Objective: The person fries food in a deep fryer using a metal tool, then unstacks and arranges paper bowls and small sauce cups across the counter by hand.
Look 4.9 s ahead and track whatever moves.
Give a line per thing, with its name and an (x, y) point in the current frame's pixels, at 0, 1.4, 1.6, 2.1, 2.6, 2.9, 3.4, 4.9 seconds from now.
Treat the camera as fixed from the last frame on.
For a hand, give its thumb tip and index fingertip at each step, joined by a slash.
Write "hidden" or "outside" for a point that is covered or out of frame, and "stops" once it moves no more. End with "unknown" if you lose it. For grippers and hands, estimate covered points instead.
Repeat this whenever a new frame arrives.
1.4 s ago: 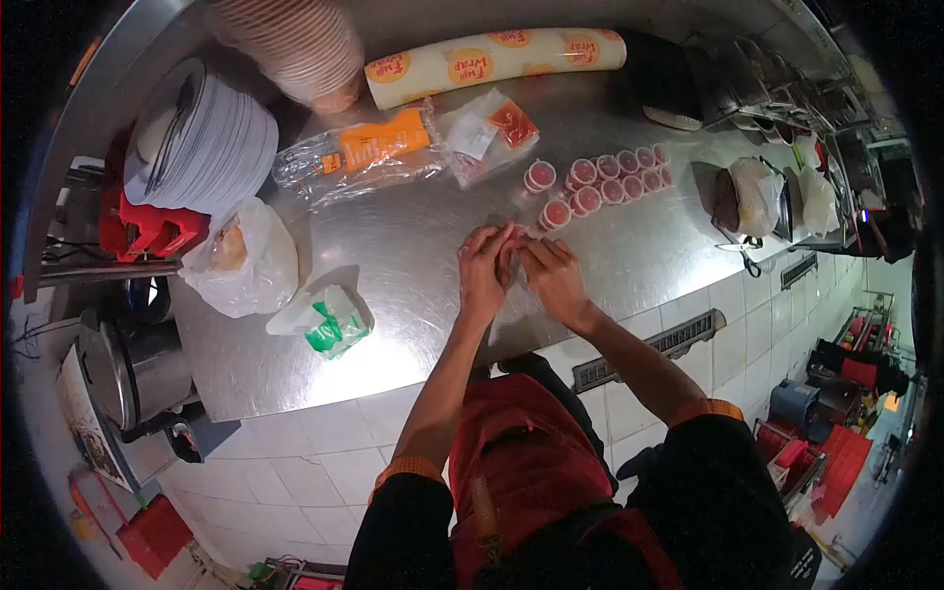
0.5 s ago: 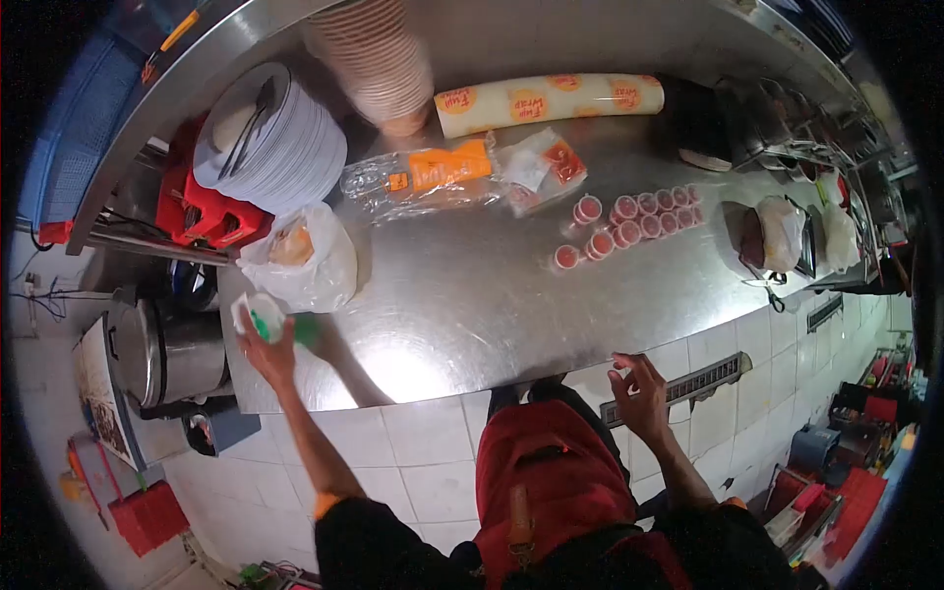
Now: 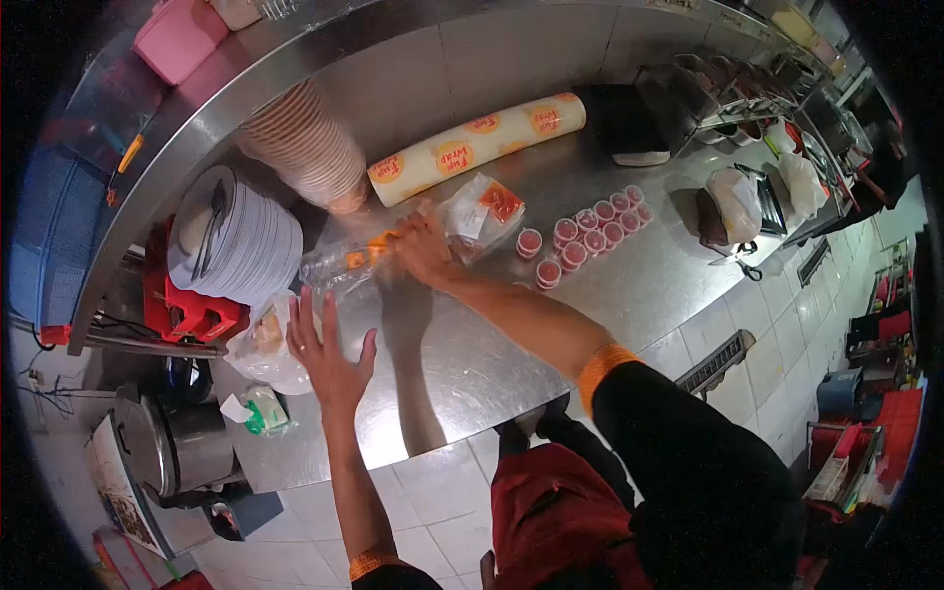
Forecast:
long clear wrapper with orange label: (361, 254) (633, 566) outside outside outside outside (713, 539) hidden
small clear bag with red label: (482, 215) hidden (623, 523) outside hidden hidden hidden hidden
left hand: (363, 335)/(321, 292) (593, 392)/(600, 387) (620, 526)/(617, 535) outside outside outside (736, 536)/(733, 540) (811, 333)/(811, 334)
right hand: (399, 258)/(386, 236) outside/(628, 589) outside outside outside outside (733, 575)/(750, 562) (848, 181)/(847, 183)

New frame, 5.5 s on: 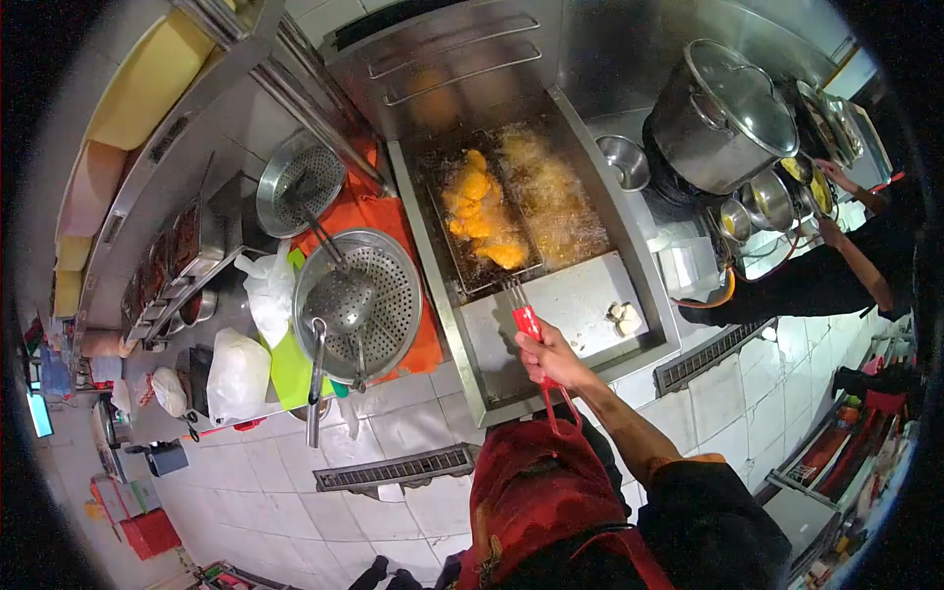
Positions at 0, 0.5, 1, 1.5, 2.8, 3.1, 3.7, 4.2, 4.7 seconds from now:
fryer basket with red handle: (481, 218) (474, 200) (481, 186) (472, 215) (480, 215) stops
metal tongs: (314, 226) (314, 226) (314, 226) (314, 226) (314, 226) (302, 214) (426, 205) (486, 168) (484, 176)
left hand: (462, 543)/(462, 545) (433, 528)/(433, 529) (426, 530)/(425, 531) (426, 528)/(425, 530) (446, 530)/(446, 532) (417, 514)/(423, 518) (432, 520)/(439, 520) (453, 546)/(461, 546) (499, 540)/(501, 538)
right hand: (518, 337)/(522, 336) (513, 371)/(517, 369) (514, 377)/(516, 369) (510, 368)/(514, 365) (494, 300)/(505, 283) (311, 230)/(316, 214) (453, 246)/(440, 216) (531, 178)/(531, 172) (519, 180)/(528, 173)

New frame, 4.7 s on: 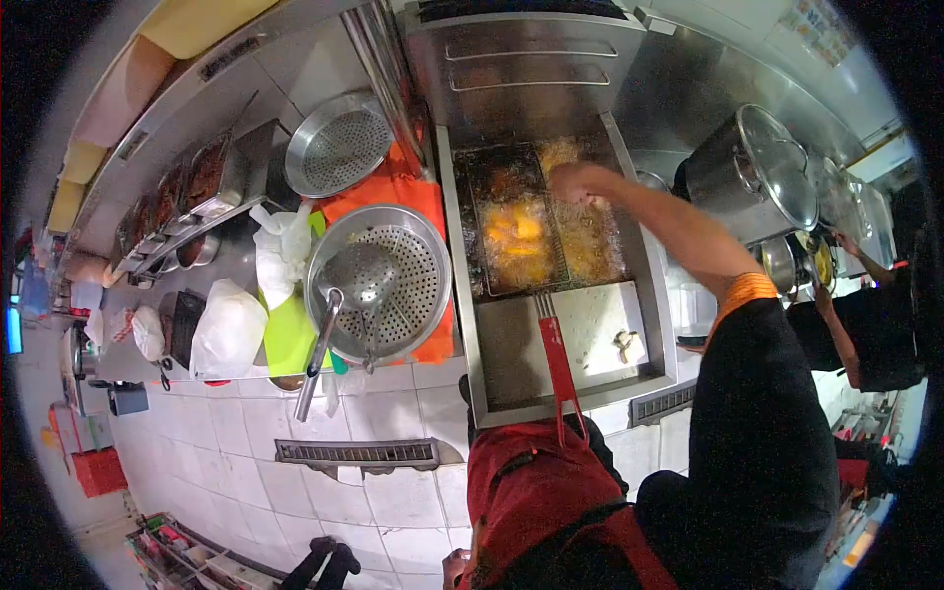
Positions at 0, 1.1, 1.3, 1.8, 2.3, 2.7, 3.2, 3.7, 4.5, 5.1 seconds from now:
metal tongs: (528, 183) (543, 255) (557, 238) (547, 227) (589, 172) (597, 187) (612, 286) (608, 238) (626, 265) (605, 250)
left hand: (466, 540)/(467, 540) (452, 527)/(443, 524) (454, 526)/(448, 523) (427, 525)/(433, 522) (434, 523)/(439, 530) (457, 537)/(463, 534) (440, 525)/(443, 523) (447, 533)/(441, 527) (404, 492)/(416, 505) (438, 533)/(449, 542)
right hand: (563, 195)/(573, 191) (576, 272)/(574, 266) (582, 269)/(579, 265) (570, 250)/(574, 256) (607, 183)/(606, 169) (626, 217)/(630, 212) (637, 322)/(632, 314) (627, 271)/(627, 267) (643, 270)/(637, 255) (632, 283)/(627, 275)

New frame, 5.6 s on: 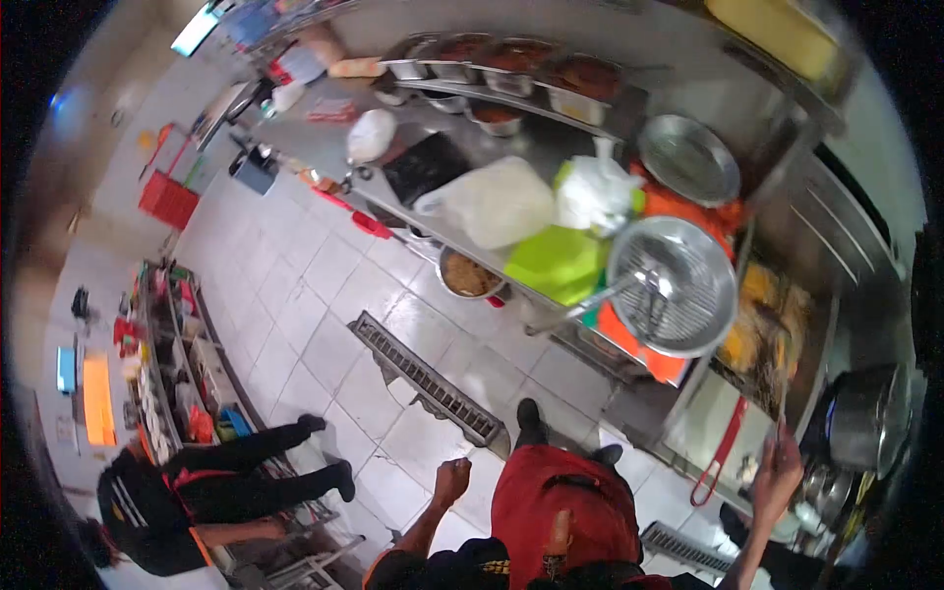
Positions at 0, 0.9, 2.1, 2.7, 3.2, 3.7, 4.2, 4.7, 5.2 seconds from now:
long clear wrapper with orange label: hidden (501, 441) outside outside outside hidden hidden hidden hidden
small yellow scrap: hidden (495, 523) (495, 523) (496, 516) outside hidden hidden hidden hidden
left hand: (463, 460)/(460, 469) (378, 502)/(396, 487) outside (499, 520)/(498, 521) outside unknown
right hand: (774, 436)/(783, 417) (406, 525)/(384, 506) (375, 514)/(382, 508) (385, 466)/(390, 454) (402, 459)/(411, 447) unknown

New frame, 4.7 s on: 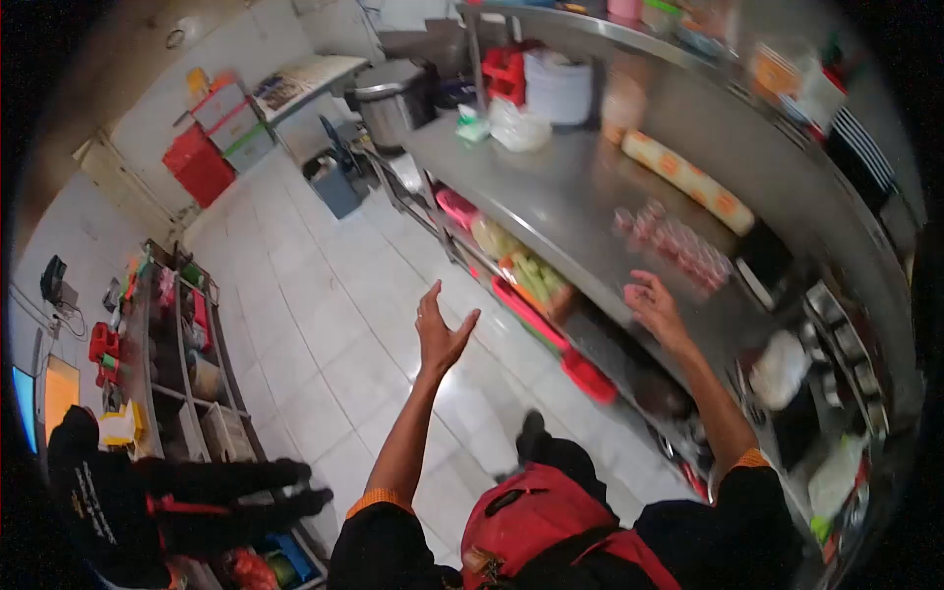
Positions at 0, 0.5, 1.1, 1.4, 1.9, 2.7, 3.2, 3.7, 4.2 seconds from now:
green and white plastic packet: (470, 125) (470, 125) (397, 122) (409, 143) hidden hidden hidden (416, 118) (416, 118)
white plastic bag with food: (519, 127) (511, 123) (442, 116) (425, 139) (412, 104) hidden hidden (433, 111) (433, 111)
stack of paper bowls in clear sleeve: (622, 100) (622, 100) (622, 100) (622, 100) (622, 100) (622, 100) (622, 100) (620, 99) (572, 81)
left hand: (478, 317)/(439, 286) (469, 134)/(445, 108) (397, 119)/(394, 114) (407, 141)/(405, 135) (405, 107)/(402, 105) (442, 18)/(466, 18) (462, 48)/(467, 52) (538, 87)/(543, 86) (537, 54)/(543, 50)
right hand: (629, 295)/(631, 276) (500, 119)/(530, 98) (436, 101)/(439, 90) (418, 126)/(424, 116) (409, 88)/(420, 79) (659, 17)/(669, 18) (760, 57)/(764, 40) (621, 79)/(632, 83) (556, 86)/(569, 75)

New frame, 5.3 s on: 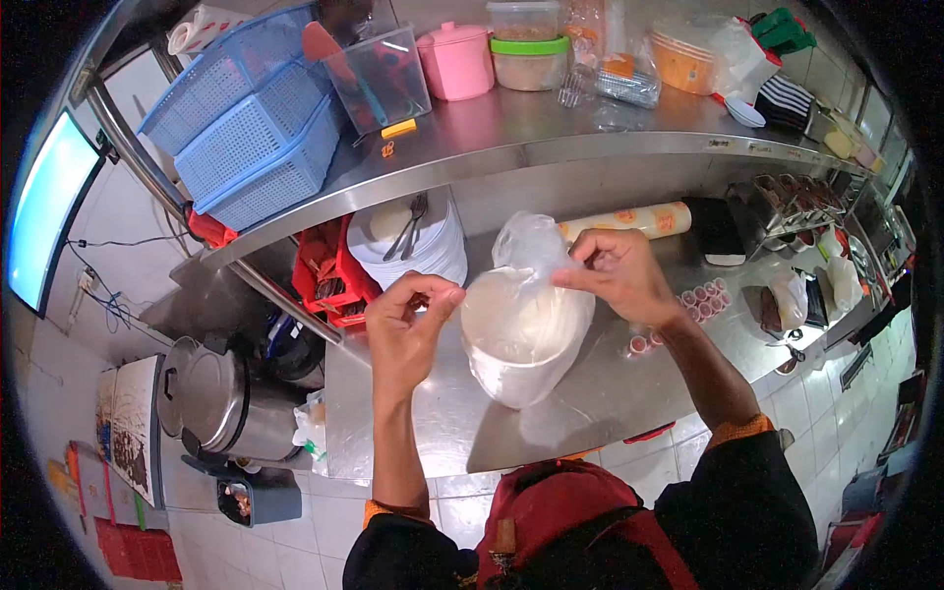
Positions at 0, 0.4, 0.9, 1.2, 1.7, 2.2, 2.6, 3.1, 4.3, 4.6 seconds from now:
stack of paper bowls in clear sleeve: (519, 327) (521, 332) (508, 335) (513, 351) (520, 344) (502, 338) (496, 334) (489, 349) (497, 343) (499, 343)
left hand: (473, 295)/(465, 288) (508, 301)/(499, 299) (481, 276)/(470, 272) (505, 260)/(470, 283) (494, 346)/(460, 311) (457, 335)/(429, 292) (514, 366)/(494, 339) (450, 395)/(446, 383) (499, 398)/(463, 339) (491, 409)/(470, 403)
right hand: (551, 279)/(556, 277) (557, 271)/(566, 259) (576, 273)/(582, 253) (560, 294)/(560, 272) (596, 339)/(592, 307) (536, 326)/(527, 304) (558, 346)/(529, 336) (562, 353)/(553, 340) (530, 376)/(531, 324) (560, 377)/(570, 372)

